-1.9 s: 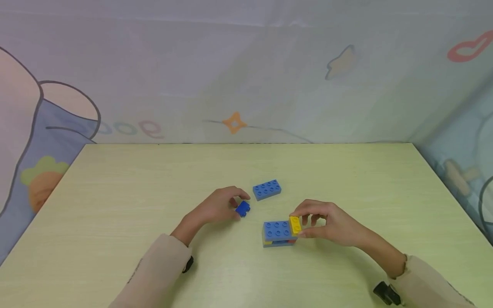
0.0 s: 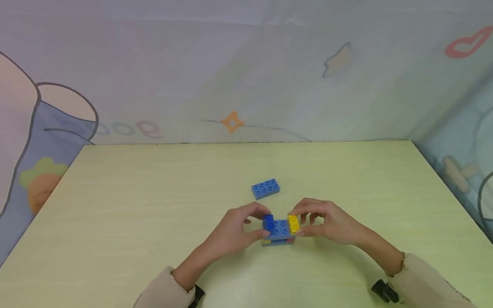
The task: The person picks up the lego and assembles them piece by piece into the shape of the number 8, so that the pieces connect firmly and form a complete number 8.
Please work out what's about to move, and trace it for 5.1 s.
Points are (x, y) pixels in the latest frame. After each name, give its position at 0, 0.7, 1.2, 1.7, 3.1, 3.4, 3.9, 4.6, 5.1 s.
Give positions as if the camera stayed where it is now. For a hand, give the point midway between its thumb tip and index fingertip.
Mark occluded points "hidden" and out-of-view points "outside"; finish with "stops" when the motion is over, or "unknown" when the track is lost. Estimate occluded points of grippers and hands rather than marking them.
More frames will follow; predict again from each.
right hand: (289, 220) (289, 220) (289, 220) (289, 220) (290, 219) (292, 210) (286, 197) (275, 190) (280, 189)

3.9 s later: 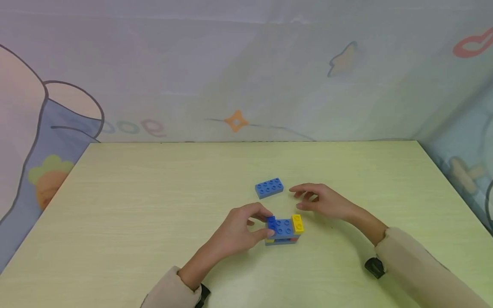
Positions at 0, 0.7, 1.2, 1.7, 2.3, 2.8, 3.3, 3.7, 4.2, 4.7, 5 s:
light blue 2x4 lego brick: (270, 187) (269, 187) (277, 190) (278, 190) (290, 194) (293, 210) (288, 218) stops
right hand: (289, 196) (278, 189) (284, 188) (283, 190) (294, 194) (300, 208) (296, 216) stops

